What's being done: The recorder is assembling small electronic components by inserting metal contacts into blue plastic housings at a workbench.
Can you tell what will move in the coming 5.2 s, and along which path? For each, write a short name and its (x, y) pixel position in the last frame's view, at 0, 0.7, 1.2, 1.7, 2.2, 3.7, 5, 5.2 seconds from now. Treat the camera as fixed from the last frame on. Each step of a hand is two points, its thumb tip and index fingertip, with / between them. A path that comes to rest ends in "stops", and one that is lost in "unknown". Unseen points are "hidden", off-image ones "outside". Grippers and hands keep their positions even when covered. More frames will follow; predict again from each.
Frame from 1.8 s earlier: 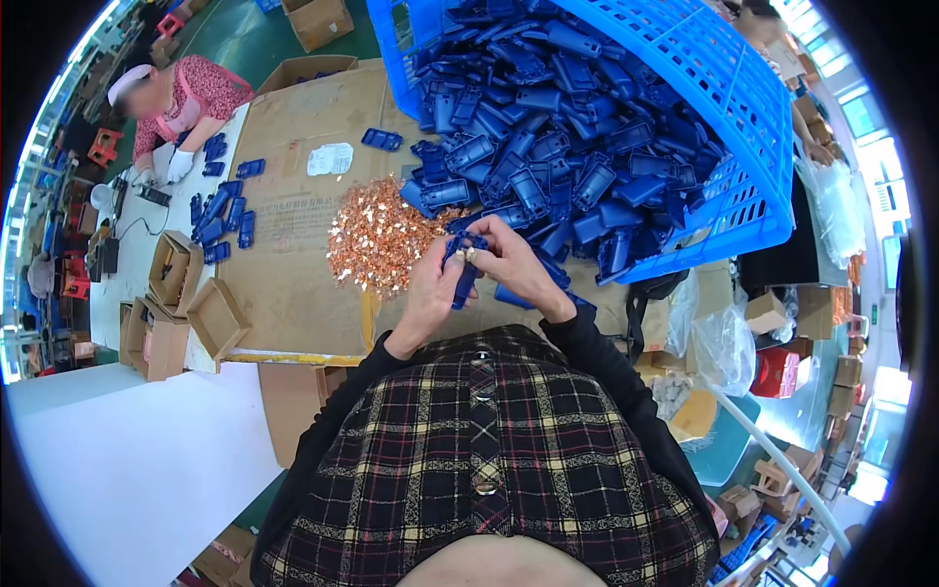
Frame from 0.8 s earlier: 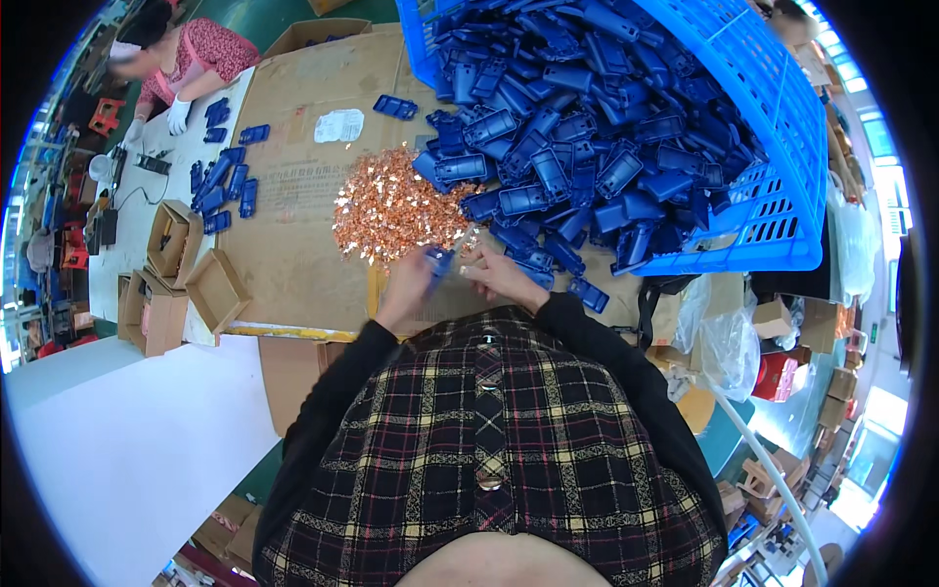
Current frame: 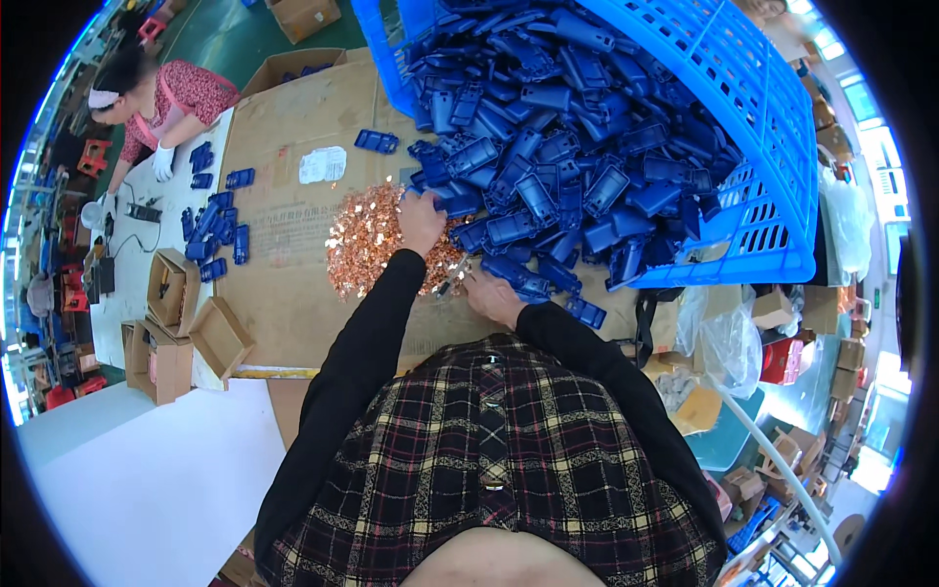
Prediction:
blue plastic housing: (445, 192) (384, 303) (399, 327) (423, 336) (474, 324) (474, 320) hidden hidden
left hand: (438, 209)/(432, 196) (376, 286)/(374, 275) (400, 312)/(397, 292) (423, 316)/(419, 290) (464, 293)/(465, 271) (464, 283)/(470, 281) (420, 213)/(426, 202) (424, 224)/(427, 208)
right hand: (472, 292)/(467, 282) (477, 294)/(478, 290) (474, 286)/(474, 284) (470, 276)/(469, 273) (480, 276)/(486, 250) (478, 283)/(486, 272) (475, 295)/(459, 280) (476, 294)/(459, 278)

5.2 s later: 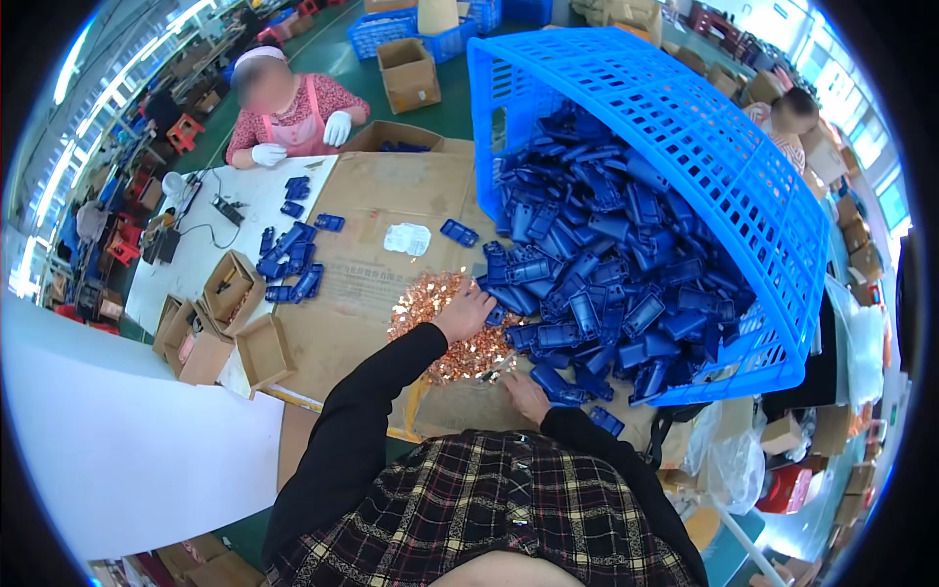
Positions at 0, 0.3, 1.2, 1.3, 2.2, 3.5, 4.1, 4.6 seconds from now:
blue plastic housing: (491, 313) (470, 310) (454, 368) (457, 370) (517, 364) (491, 381) hidden hidden
left hand: (482, 318)/(488, 304) (482, 322)/(471, 298) (445, 361)/(452, 347) (447, 363)/(456, 350) (522, 363)/(526, 340) (492, 361)/(501, 361) (422, 290)/(420, 283) (518, 352)/(524, 332)
right hand: (512, 390)/(499, 373) (510, 387)/(501, 377) (502, 381)/(498, 377) (504, 380)/(501, 374) (535, 348)/(538, 341) (501, 362)/(511, 356) (489, 378)/(491, 375) (509, 384)/(506, 380)

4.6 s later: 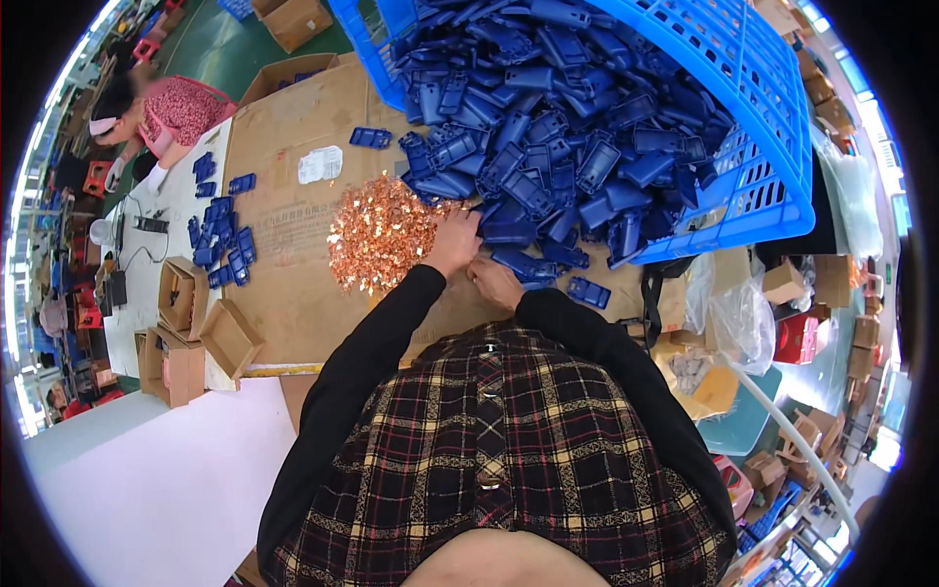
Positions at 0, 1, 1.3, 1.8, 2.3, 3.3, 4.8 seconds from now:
blue plastic housing: (483, 220) (439, 223) (439, 244) (461, 264) (467, 291) (459, 296) (271, 213)
left hand: (476, 239)/(475, 216) (438, 227)/(437, 203) (440, 251)/(439, 222) (464, 264)/(462, 228) (460, 269)/(466, 251) (452, 270)/(462, 263) (472, 245)/(467, 228)
right hand: (477, 276)/(472, 273) (472, 281)/(465, 273) (471, 274)/(469, 272) (471, 240)/(472, 230) (470, 267)/(469, 240) (465, 266)/(472, 254) (462, 287)/(459, 284)

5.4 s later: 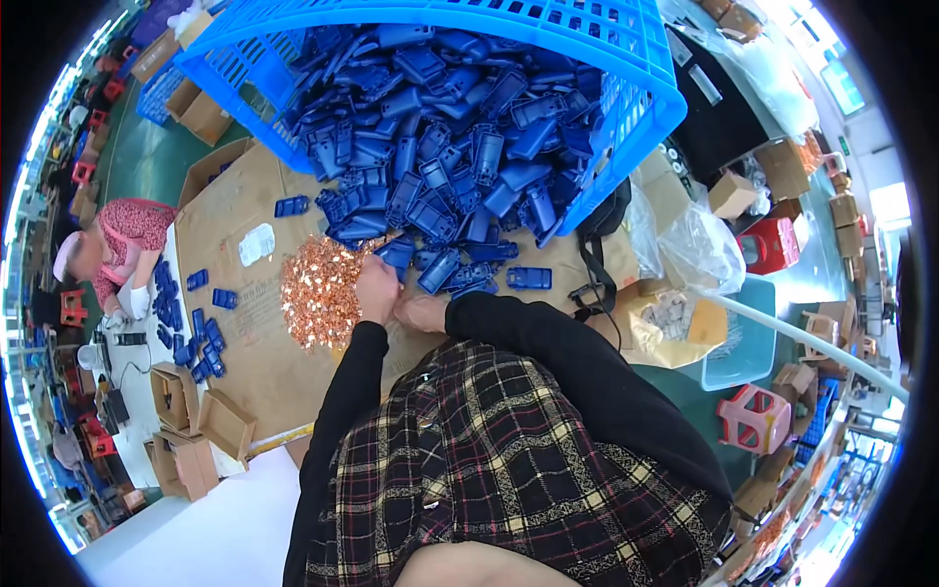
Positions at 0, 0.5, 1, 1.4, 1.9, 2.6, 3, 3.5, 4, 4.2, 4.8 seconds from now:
blue plastic housing: (395, 255) (329, 294) (385, 287) (393, 295) (399, 301) (377, 327) (217, 328) hidden hidden hidden hidden
blue plastic housing: hidden hidden hidden hidden hidden hidden hidden (347, 226) (359, 206) (345, 214) (351, 278)
left hand: (386, 266)/(379, 263) (314, 286)/(301, 265) (384, 286)/(380, 261) (388, 288)/(387, 268) (394, 284)/(400, 272) (365, 312)/(369, 305) (227, 332)/(223, 335) (382, 234)/(381, 221) (367, 235)/(372, 219) (360, 226)/(365, 214) (343, 285)/(341, 271)
right hand: (407, 320)/(403, 315) (402, 301)/(400, 298) (393, 261)/(391, 255) (394, 271)/(394, 249) (404, 281)/(401, 264) (383, 305)/(390, 296) (415, 301)/(406, 292) (407, 316)/(400, 307) (400, 316)/(395, 306) stops

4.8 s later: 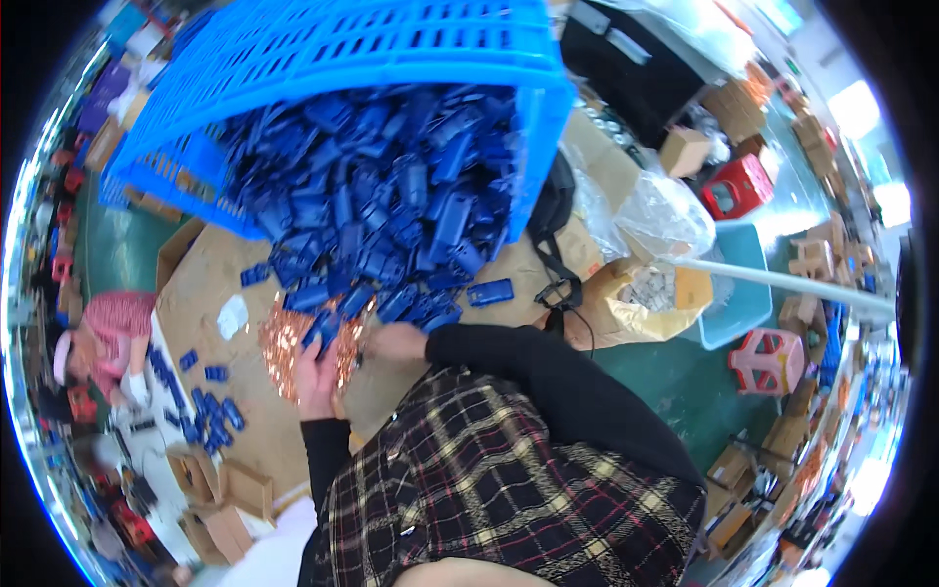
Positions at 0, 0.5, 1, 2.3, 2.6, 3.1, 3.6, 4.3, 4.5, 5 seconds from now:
blue plastic housing: (321, 330) (391, 337) (389, 342) (391, 347) (397, 358) (323, 370) (325, 370) (324, 360) (323, 361) (322, 371)
small cardboard box: (684, 151) (684, 151) (684, 151) (684, 151) (684, 151) (682, 150) (684, 167) (697, 179) (695, 177) (691, 174)
left hand: (316, 339)/(311, 326) (394, 332)/(388, 315) (384, 336)/(382, 317) (383, 337)/(386, 325) (388, 344)/(394, 335) (312, 360)/(315, 353) (314, 358)/(316, 351) (316, 348)/(317, 342) (316, 350)/(319, 347) (315, 361)/(316, 356)
right hand: (373, 351)/(373, 348) (379, 303)/(380, 298) (385, 316)/(383, 301) (387, 334)/(393, 317) (488, 301)/(493, 291) (671, 137)/(692, 133) (690, 152)/(703, 149) (713, 199)/(716, 202) (711, 203)/(713, 205) (685, 169)/(691, 177)

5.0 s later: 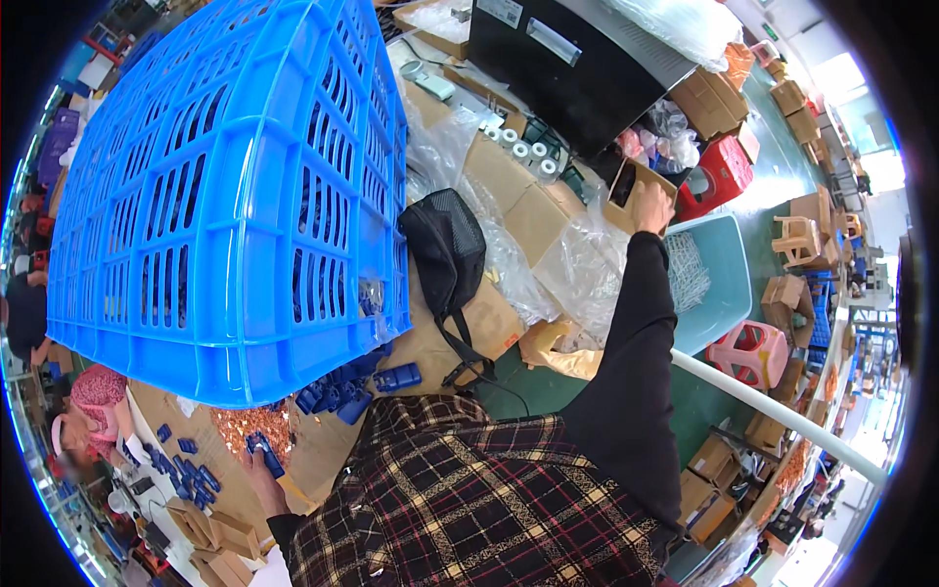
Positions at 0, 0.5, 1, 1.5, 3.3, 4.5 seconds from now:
small black case: (624, 183) (623, 177) (593, 164) (491, 246) (498, 250) (503, 261)
left hand: (257, 449)/(258, 443) (259, 453)/(261, 446) (252, 441)/(257, 432) (244, 457)/(244, 447) (192, 433)/(189, 426) (443, 310)/(439, 294)
right hand: (638, 184)/(648, 192) (624, 181)/(626, 186) (605, 164)/(608, 173) (507, 233)/(517, 242) (503, 260)/(518, 263) (456, 307)/(460, 303)

